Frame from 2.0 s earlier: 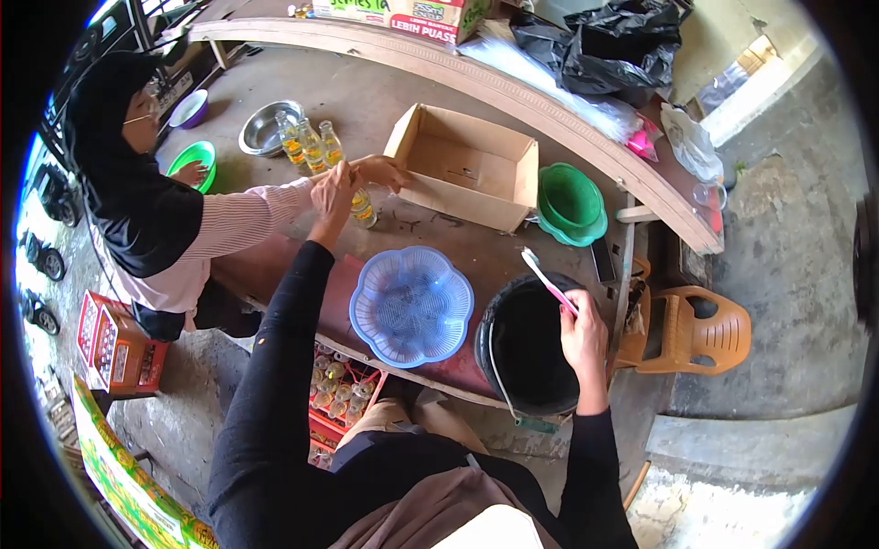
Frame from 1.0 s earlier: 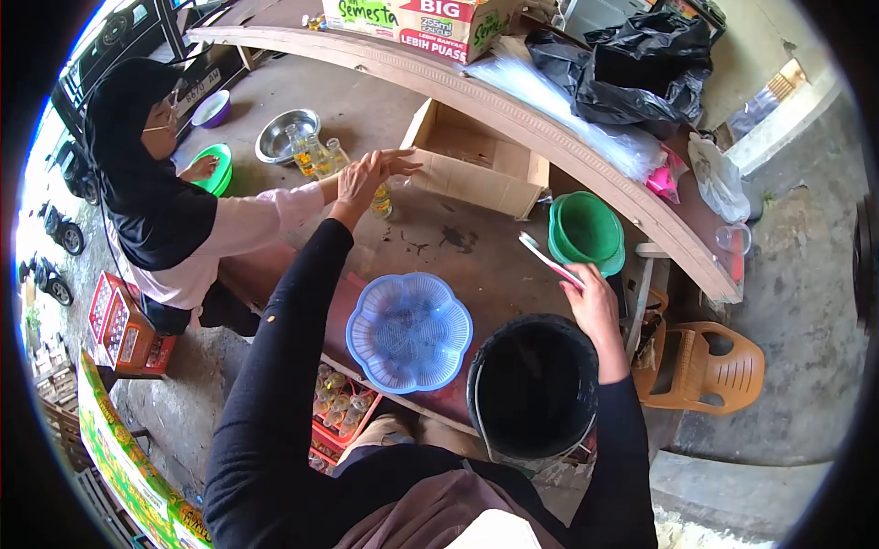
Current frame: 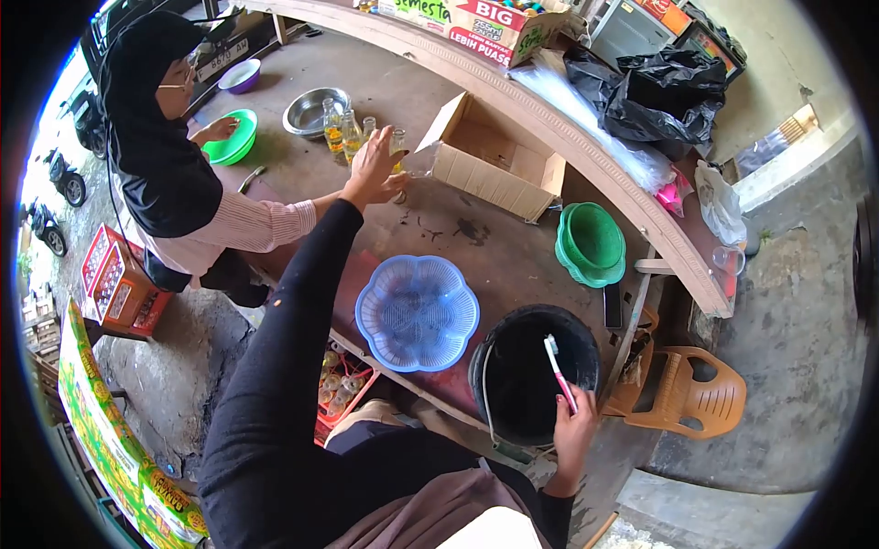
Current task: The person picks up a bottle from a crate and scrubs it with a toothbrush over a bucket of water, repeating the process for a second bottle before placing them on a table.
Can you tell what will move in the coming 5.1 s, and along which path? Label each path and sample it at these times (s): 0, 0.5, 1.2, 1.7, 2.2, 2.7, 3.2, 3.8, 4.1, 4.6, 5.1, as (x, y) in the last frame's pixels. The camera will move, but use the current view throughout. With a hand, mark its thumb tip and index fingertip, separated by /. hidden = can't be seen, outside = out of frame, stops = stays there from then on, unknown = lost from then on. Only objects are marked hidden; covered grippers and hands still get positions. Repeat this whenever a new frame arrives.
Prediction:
pink and white toothbrush: (560, 376) (520, 393) (509, 392) (520, 397) (528, 399) (529, 403) (524, 400) (506, 385) (508, 385) (514, 390) (515, 391)
blue plastic colander: (416, 313) (416, 313) (418, 309) (438, 263) (567, 226) (605, 238) stops
left hand: (404, 148)/(392, 123) (297, 277)/(296, 263) (374, 316)/(358, 305) (384, 277)/(367, 263) (526, 218)/(510, 204) (592, 233)/(568, 215) (438, 256)/(439, 251) (305, 359)/(305, 359) (327, 356)/(327, 355) (336, 350)/(334, 342) (340, 349)/(338, 347)
right hand: (562, 393)/(569, 382) (522, 407)/(528, 398) (515, 411)/(521, 408) (526, 419)/(531, 412) (537, 417)/(542, 408) (536, 415)/(541, 405) (532, 415)/(535, 404) (510, 408)/(513, 392) (510, 407)/(515, 395) stops

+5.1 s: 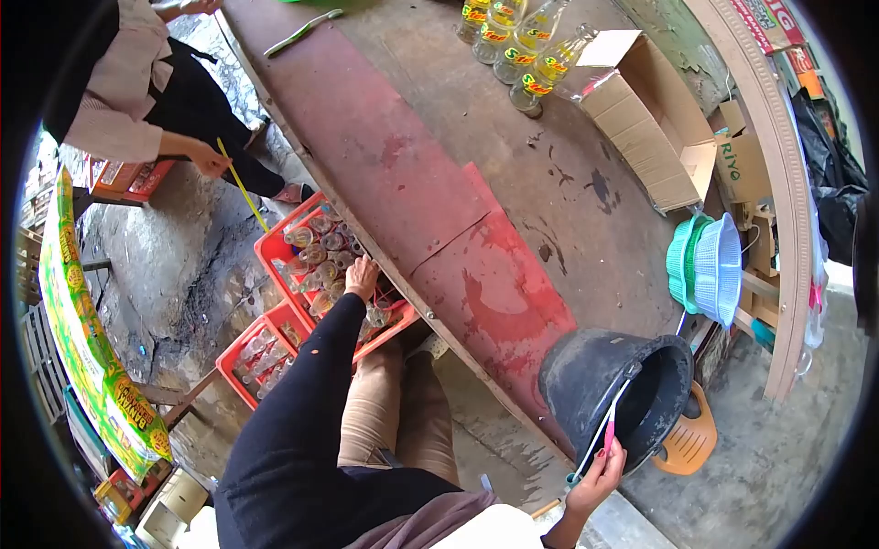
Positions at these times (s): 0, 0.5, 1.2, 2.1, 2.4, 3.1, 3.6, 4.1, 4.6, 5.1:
pink and white toothbrush: (610, 425) (611, 422) (612, 426) (634, 424) (633, 422) (612, 421) (610, 425) (610, 437) (609, 431) (617, 421)
clear glass bottle with red logo: hidden (365, 273) (319, 371) (666, 485) (558, 518) (355, 296) (367, 272) hidden hidden hidden
left hand: (373, 269)/(370, 266) (362, 281)/(353, 269) (267, 355)/(235, 357) (690, 495)/(674, 482) outside (346, 284)/(328, 281) (365, 269)/(350, 270) (373, 274)/(370, 264) (396, 325)/(388, 307) (372, 332)/(367, 322)
right hand: (604, 451)/(609, 435) (604, 448)/(610, 435) (605, 446)/(628, 429) (635, 436)/(639, 428) (633, 437)/(639, 427) (611, 445)/(618, 428) stops

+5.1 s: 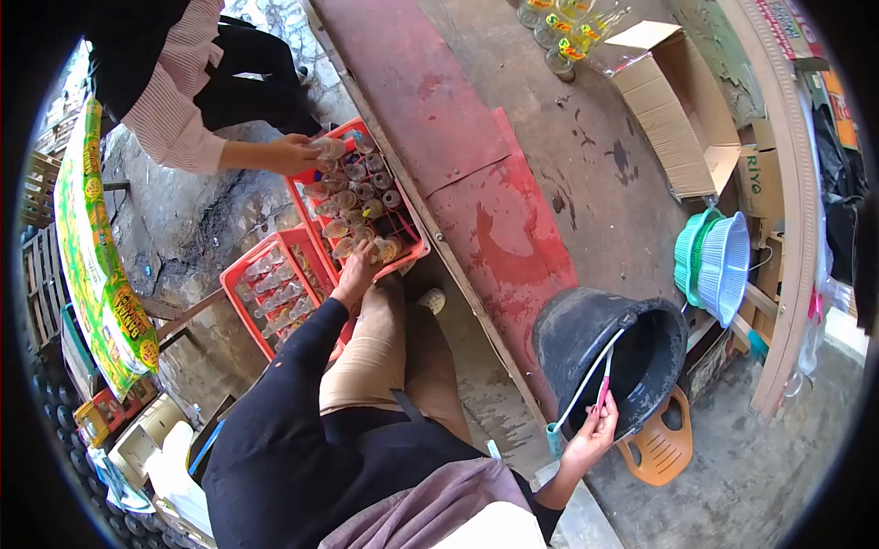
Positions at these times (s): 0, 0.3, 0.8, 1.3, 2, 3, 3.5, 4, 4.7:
pink and white toothbrush: (604, 384) (621, 386) (485, 339) (424, 307) (427, 287) (563, 386) (689, 463) (680, 397) (612, 383)
glass bottle with yellow label: (383, 250) (367, 256) (358, 308) (394, 314) (382, 283) (497, 309) (670, 431) (637, 410) (614, 360)
left hand: (379, 259)/(376, 248) (351, 247)/(345, 235) (307, 274)/(291, 250) (335, 230)/(349, 227) (368, 246)/(395, 264) (506, 360)/(509, 274) (645, 437)/(689, 410) (637, 400)/(682, 387) (618, 350)/(639, 337)
right hand: (597, 405)/(606, 390) (609, 411)/(616, 398) (441, 378)/(488, 347) (395, 347)/(425, 304) (425, 300)/(419, 301) (546, 420)/(556, 397) (662, 467)/(682, 456) (652, 406)/(664, 400) (619, 396)/(615, 387)

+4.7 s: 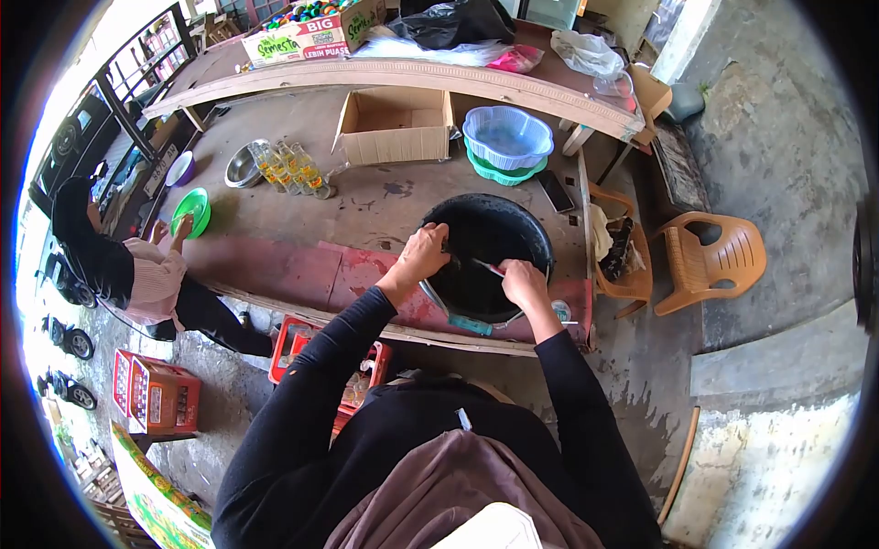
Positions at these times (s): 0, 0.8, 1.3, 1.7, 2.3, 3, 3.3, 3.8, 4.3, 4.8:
pink and white toothbrush: (493, 269) (472, 271) (466, 265) (471, 266) (479, 267) (475, 264) (474, 264) (492, 262) (476, 264) (500, 267)
left hand: (446, 253)/(442, 234) (443, 259)/(438, 239) (441, 259)/(442, 242) (444, 261)/(439, 247) (445, 262)/(441, 255) (452, 257)/(443, 251) (452, 266)/(442, 255) (455, 259)/(444, 248) (455, 250)/(445, 243) (453, 250)/(446, 238)
right hand: (508, 267)/(504, 268) (485, 276)/(483, 277) (483, 273)/(481, 273) (486, 271)/(484, 274) (492, 270)/(491, 275) (489, 275)/(488, 273) (487, 275)/(486, 272) (499, 265)/(500, 268) (492, 274)/(491, 272) (507, 274)/(508, 271)

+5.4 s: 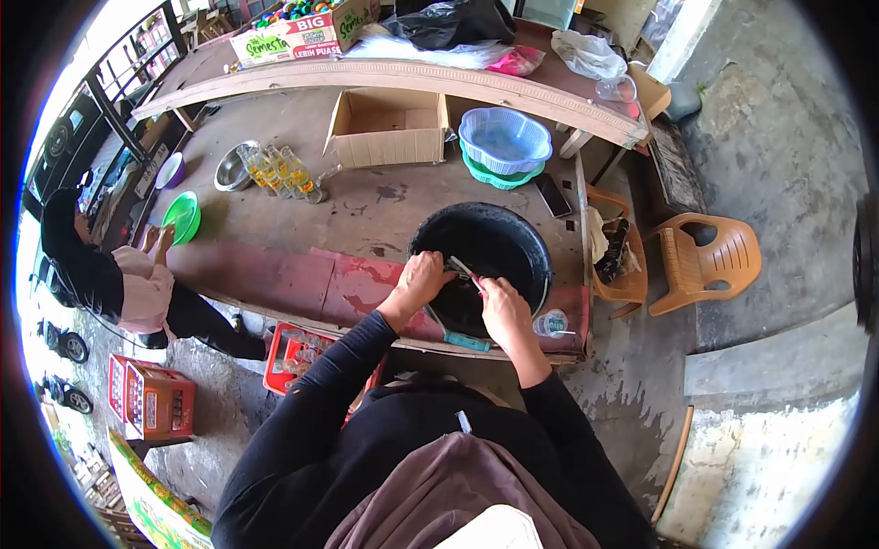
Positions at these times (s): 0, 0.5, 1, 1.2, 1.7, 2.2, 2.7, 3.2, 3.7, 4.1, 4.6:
pink and white toothbrush: (472, 277) (495, 273) (471, 275) (490, 272) (472, 272) (494, 271) (474, 280) (495, 263) (470, 261) (456, 274) (493, 264)
glass bottle with yellow label: (459, 277) (459, 271) (459, 273) (458, 267) (454, 268) (464, 271) (460, 266) (453, 262) (441, 264) (446, 273) (438, 265)
left hand: (454, 270)/(437, 262) (453, 263)/(435, 264) (450, 265)/(437, 262) (448, 268)/(438, 261) (440, 274)/(435, 263) (455, 262)/(435, 260) (444, 269)/(442, 254) (425, 276)/(422, 265) (411, 287)/(408, 280) (412, 304)/(418, 298) (422, 277)/(408, 270)
right hand: (486, 287)/(486, 285) (504, 281)/(504, 278) (485, 285)/(485, 280) (499, 280)/(498, 277) (485, 280)/(484, 279) (502, 277)/(502, 276) (486, 292)/(484, 286) (502, 273)/(501, 266) (485, 271)/(481, 261) (481, 288)/(473, 278) (497, 268)/(494, 264)

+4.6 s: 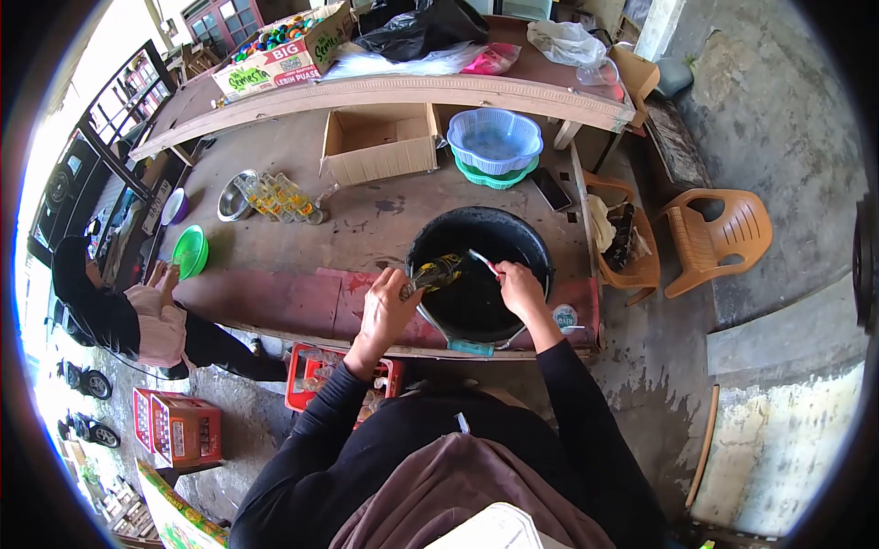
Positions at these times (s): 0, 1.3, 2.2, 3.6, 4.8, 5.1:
pink and white toothbrush: (492, 266) (453, 285) (467, 283) (455, 293) (573, 306) (558, 302)
glass bottle with yellow label: (434, 274) (433, 284) (446, 290) (436, 295) (443, 276) (442, 277)
left hand: (420, 287)/(405, 282) (423, 255)/(411, 272) (428, 282)/(423, 270) (423, 284)/(410, 281) (418, 276)/(400, 277) (418, 278)/(402, 281)
right hand: (497, 271)/(494, 266) (468, 300)/(462, 286) (483, 293)/(477, 283) (474, 314)/(466, 295) (543, 490)/(545, 402) (536, 492)/(539, 410)

